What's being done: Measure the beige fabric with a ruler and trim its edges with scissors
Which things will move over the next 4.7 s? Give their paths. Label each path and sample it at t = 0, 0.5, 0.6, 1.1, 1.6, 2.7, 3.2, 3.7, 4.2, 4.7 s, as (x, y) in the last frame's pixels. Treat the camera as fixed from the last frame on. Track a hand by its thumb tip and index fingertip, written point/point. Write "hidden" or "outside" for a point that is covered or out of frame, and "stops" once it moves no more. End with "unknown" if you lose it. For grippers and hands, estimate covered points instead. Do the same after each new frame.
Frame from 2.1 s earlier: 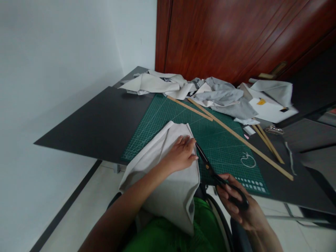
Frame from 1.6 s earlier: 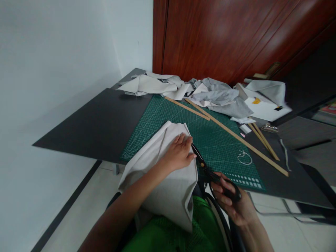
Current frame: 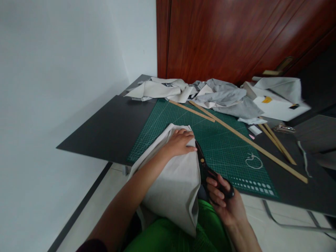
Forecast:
black tailor's scissors: (207, 171) (209, 171) (208, 171) (203, 180) (208, 159) (226, 143) (225, 143) (230, 145) (220, 148) (204, 172)
beige fabric piece: (169, 178) (170, 179) (170, 178) (170, 177) (172, 179) (184, 150) (190, 148) (196, 138) (196, 132) (199, 133)
left hand: (196, 150)/(196, 140) (196, 150)/(195, 137) (196, 151)/(195, 137) (185, 124)/(184, 126) (193, 178)/(189, 158) (186, 123)/(187, 118) (181, 125)/(181, 119) (173, 123)/(173, 109) (181, 135)/(179, 131) (182, 176)/(179, 153)
right hand: (217, 176)/(217, 183) (220, 176)/(220, 185) (219, 177)/(219, 184) (209, 184)/(204, 181) (217, 160)/(218, 165) (230, 144)/(229, 147) (228, 144)/(230, 146) (230, 147)/(233, 146) (226, 153)/(222, 148) (217, 184)/(204, 169)

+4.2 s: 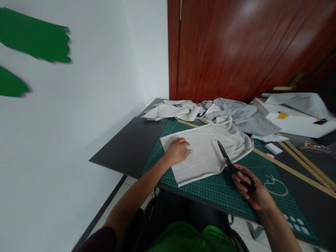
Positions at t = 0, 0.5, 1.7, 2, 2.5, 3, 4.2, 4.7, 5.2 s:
black tailor's scissors: (231, 167) (214, 192) (205, 236) (204, 234) (201, 228) (200, 233) (197, 235) (194, 227) (195, 227)
left hand: (191, 151)/(189, 148) (192, 195)/(189, 170) (179, 195)/(180, 183) (178, 193)/(181, 184) (176, 188)/(178, 182) (174, 172)/(182, 172) (178, 179)/(182, 177) (175, 174)/(180, 172) (173, 170)/(178, 170)
right hand: (237, 172)/(234, 167) (228, 206)/(214, 188) outside/(206, 230) outside/(205, 230) (210, 247)/(201, 225) outside/(202, 232) outside/(199, 240) (197, 244)/(196, 232) (195, 242)/(197, 231)

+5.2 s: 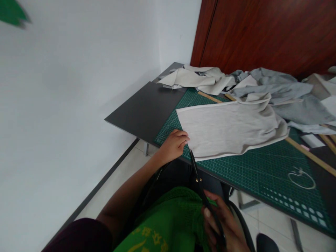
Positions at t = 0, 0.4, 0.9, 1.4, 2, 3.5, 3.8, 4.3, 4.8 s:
black tailor's scissors: (202, 193) (203, 193) (203, 193) (203, 193) (205, 191) (204, 189) (203, 187) (203, 185) (201, 181)
right hand: (204, 204)/(202, 195) (204, 206)/(201, 196) (206, 210)/(203, 195) (204, 206)/(202, 195) (208, 202)/(205, 193) (204, 200)/(202, 190) (203, 199)/(202, 188) (207, 195)/(204, 188) (204, 191)/(203, 184)

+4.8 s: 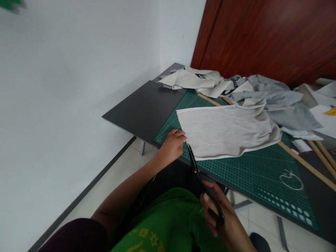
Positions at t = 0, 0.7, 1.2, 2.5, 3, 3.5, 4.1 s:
left hand: (180, 141)/(187, 144) (183, 140)/(186, 141) (182, 140)/(187, 144) (180, 142)/(188, 145) (183, 141)/(187, 143) (180, 144)/(187, 142) (180, 143)/(188, 136)

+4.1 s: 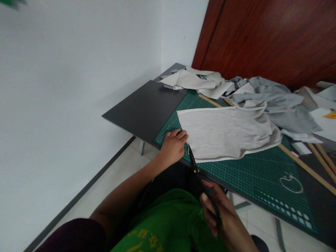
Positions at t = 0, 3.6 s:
black tailor's scissors: (200, 181) (199, 201)
beige fabric piece: (227, 132) (244, 156)
left hand: (181, 144)/(189, 137) (193, 168)/(190, 167)
right hand: (202, 193)/(199, 185) (204, 220)/(195, 199)

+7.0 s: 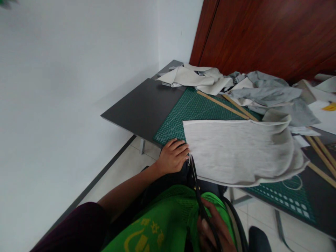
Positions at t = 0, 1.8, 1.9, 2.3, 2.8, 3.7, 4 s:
black tailor's scissors: hidden (197, 190) (197, 190) (197, 190) (196, 189) (195, 179) (195, 180)

